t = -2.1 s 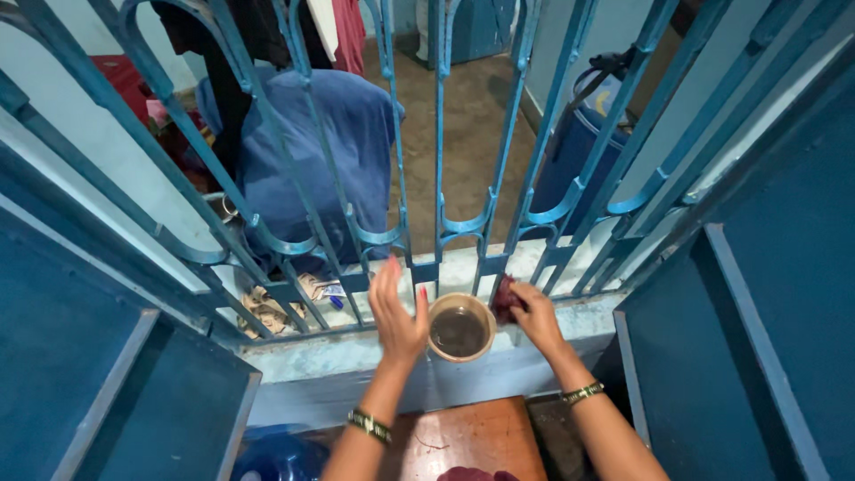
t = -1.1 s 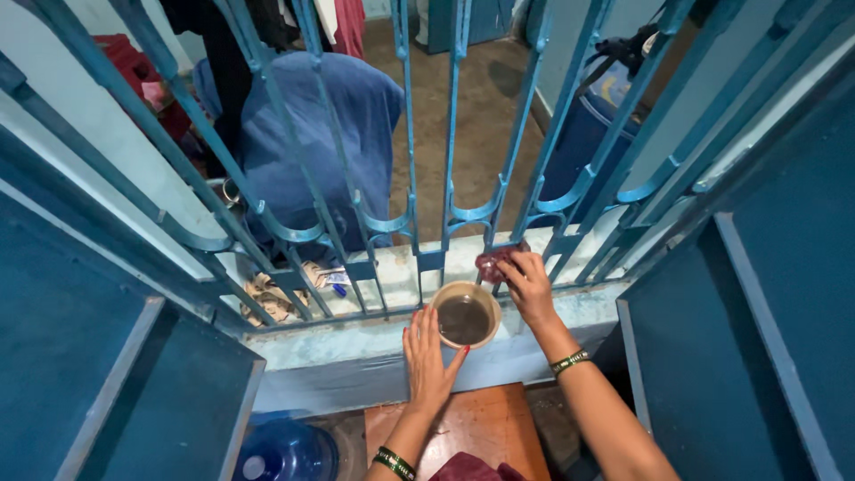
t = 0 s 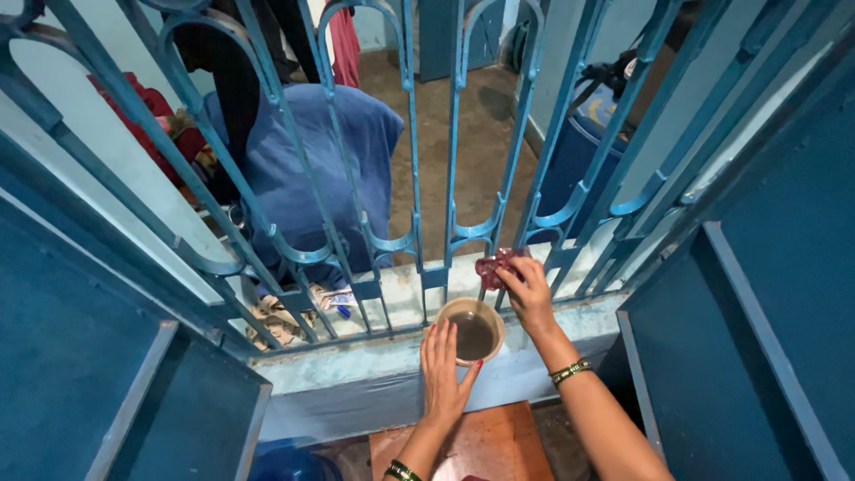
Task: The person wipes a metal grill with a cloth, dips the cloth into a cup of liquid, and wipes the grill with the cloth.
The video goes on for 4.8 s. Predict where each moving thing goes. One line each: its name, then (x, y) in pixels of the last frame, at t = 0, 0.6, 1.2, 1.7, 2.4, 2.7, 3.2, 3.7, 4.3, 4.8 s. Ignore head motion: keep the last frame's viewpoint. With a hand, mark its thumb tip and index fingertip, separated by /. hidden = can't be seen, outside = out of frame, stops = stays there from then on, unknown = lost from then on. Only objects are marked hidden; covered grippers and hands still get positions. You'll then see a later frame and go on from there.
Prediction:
dark red cloth: (496, 269) (529, 178) (486, 259) (479, 259) (463, 250) (476, 245) (480, 249) (472, 278) (430, 314) (413, 266)
left hand: (479, 361)/(451, 323) (474, 350)/(447, 315) (470, 349)/(453, 319) (471, 345)/(455, 319) (453, 340)/(441, 316) (448, 337)/(439, 315) (444, 335)/(437, 313) (442, 319)/(430, 299) (411, 311)/(414, 298) (389, 273)/(399, 262)
right hand: (509, 285)/(500, 268) (542, 198)/(551, 162) (507, 281)/(493, 259) (491, 266)/(492, 247) (467, 262)/(471, 237) (476, 255)/(481, 233) (482, 256)/(484, 238) (500, 288)/(493, 255) (484, 271)/(479, 259) (515, 169)/(566, 146)

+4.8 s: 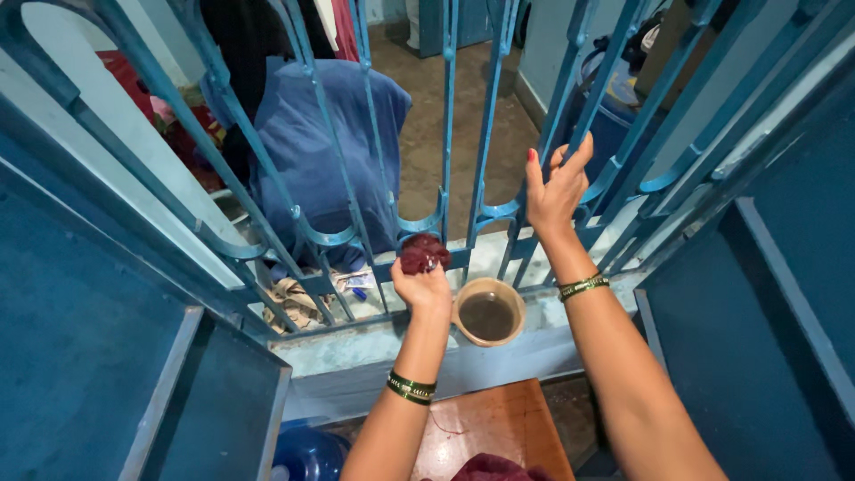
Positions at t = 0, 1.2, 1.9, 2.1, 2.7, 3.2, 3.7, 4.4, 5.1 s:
dark red cloth: (422, 253) (430, 246) (415, 294) (429, 296) (533, 300) (492, 312) (486, 315) (501, 308) (490, 316)
left hand: (398, 260)/(408, 248) (438, 250)/(443, 246) (402, 300)/(405, 286) (420, 303)/(424, 288) (466, 330)/(459, 312) (499, 341)/(459, 299) (506, 345)/(454, 294) stops
right hand: (531, 150)/(586, 124) (531, 156)/(586, 129) (525, 257)/(535, 234) (473, 310)/(476, 278) (539, 308)/(542, 284) (513, 307)/(503, 292) (497, 335)/(490, 329) (512, 293)/(515, 282) (495, 312)/(477, 298)

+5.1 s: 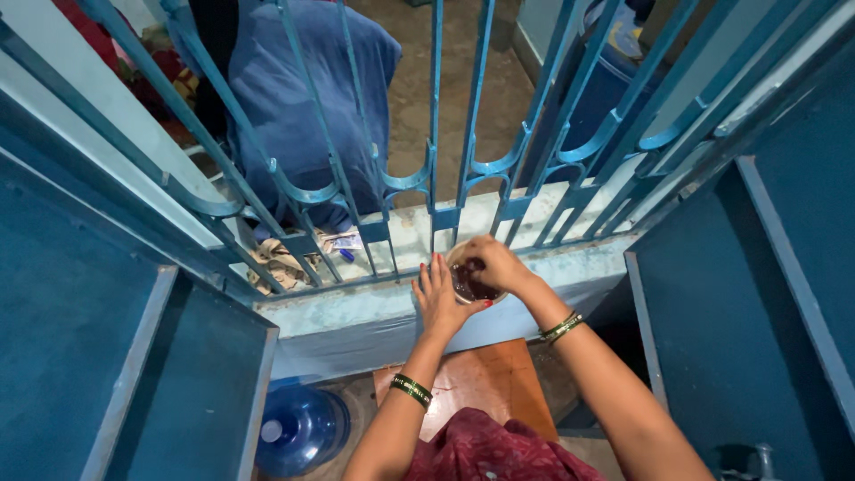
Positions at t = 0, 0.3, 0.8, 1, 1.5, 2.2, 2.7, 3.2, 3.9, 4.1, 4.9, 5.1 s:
dark red cloth: (474, 278) (469, 282) (465, 283) (470, 275) (473, 270) (460, 280) (462, 281) (460, 276) (457, 268) (457, 262) stops
right hand: (479, 274)/(461, 259) (474, 290)/(462, 280) (472, 277)/(453, 272) (476, 263)/(456, 263) (477, 248)/(466, 253) (467, 276)/(452, 261) (471, 291)/(453, 269) (473, 299)/(466, 287) (460, 265)/(448, 248) (462, 260)/(451, 242) (448, 255)/(454, 263) (447, 260)/(457, 263)

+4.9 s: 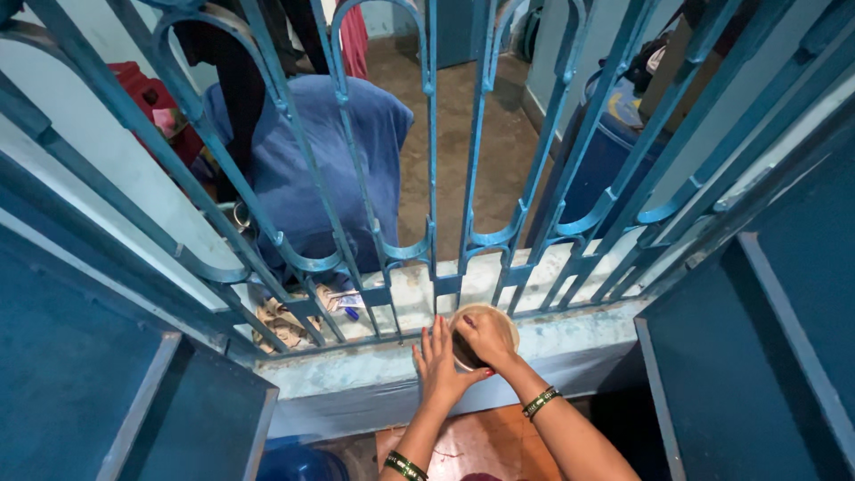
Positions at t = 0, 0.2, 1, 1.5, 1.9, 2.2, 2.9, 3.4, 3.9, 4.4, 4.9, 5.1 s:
right hand: (459, 320)/(464, 328) (458, 326)/(468, 329) (474, 357)/(470, 345) (461, 341)/(463, 326) (460, 315)/(465, 321) (459, 307)/(462, 320) (476, 338)/(462, 307) (469, 328)/(466, 310) (467, 320)/(464, 313) (468, 300)/(469, 316) (470, 304)/(470, 317) (475, 321)/(468, 308)

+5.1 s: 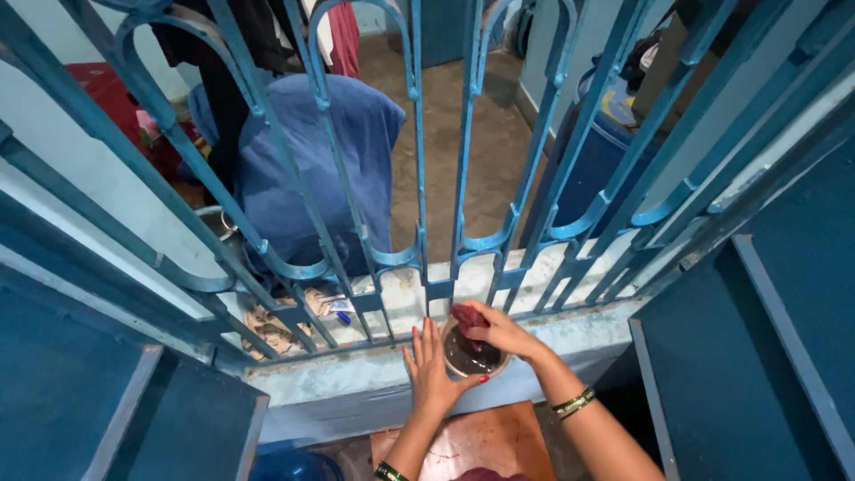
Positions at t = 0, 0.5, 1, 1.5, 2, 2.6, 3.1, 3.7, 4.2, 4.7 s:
dark red cloth: (469, 322) (479, 316) (474, 319) (479, 315) (471, 314) (543, 264) (618, 234) (679, 259) (680, 123) (651, 118)
left hand: (485, 381)/(431, 323) (488, 379)/(431, 325) (487, 375)/(431, 327) (485, 376)/(429, 329) (484, 374)/(432, 329) (530, 282)/(513, 251) (614, 147)/(633, 122) (673, 132)/(699, 96) (606, 11)/outside outside
right hand: (465, 326)/(458, 312) (468, 324)/(470, 302) (472, 300)/(470, 319) (480, 296)/(475, 307) (475, 311)/(471, 297) (549, 266)/(554, 221) (667, 215)/(675, 191) (702, 172)/(697, 169) (688, 53)/outside (691, 14)/outside

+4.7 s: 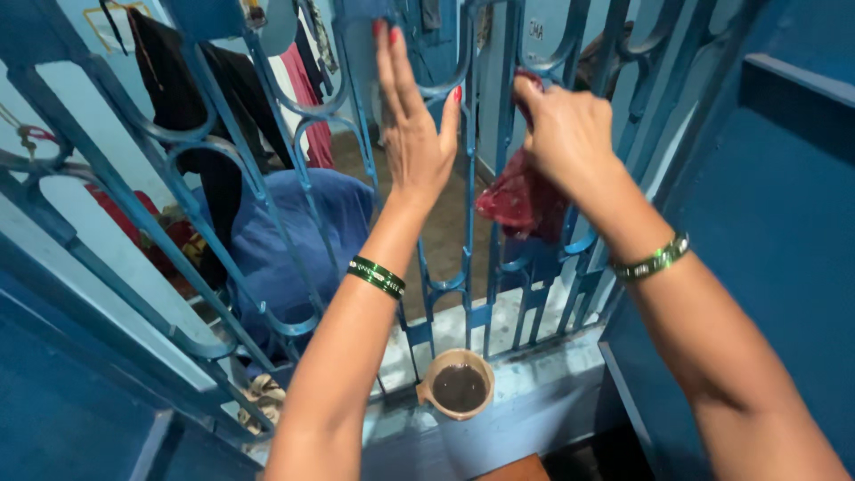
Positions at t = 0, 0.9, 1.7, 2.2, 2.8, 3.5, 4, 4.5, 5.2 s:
dark red cloth: (526, 187) (545, 189) (550, 205) (543, 204) (524, 194) (532, 194) (527, 199) (535, 204) (535, 209)
left hand: (457, 92)/(389, 41) (440, 106)/(396, 84) (436, 106)/(394, 84) (436, 104)/(394, 81) (424, 110)/(386, 87) (422, 107)/(378, 82) stops
right hand: (533, 121)/(522, 90) (535, 133)/(525, 98) (532, 124)/(517, 86) (528, 125)/(517, 92) (516, 123)/(510, 97) (538, 136)/(522, 94) (527, 151)/(511, 101) (530, 148)/(512, 100) (516, 124)/(506, 91)

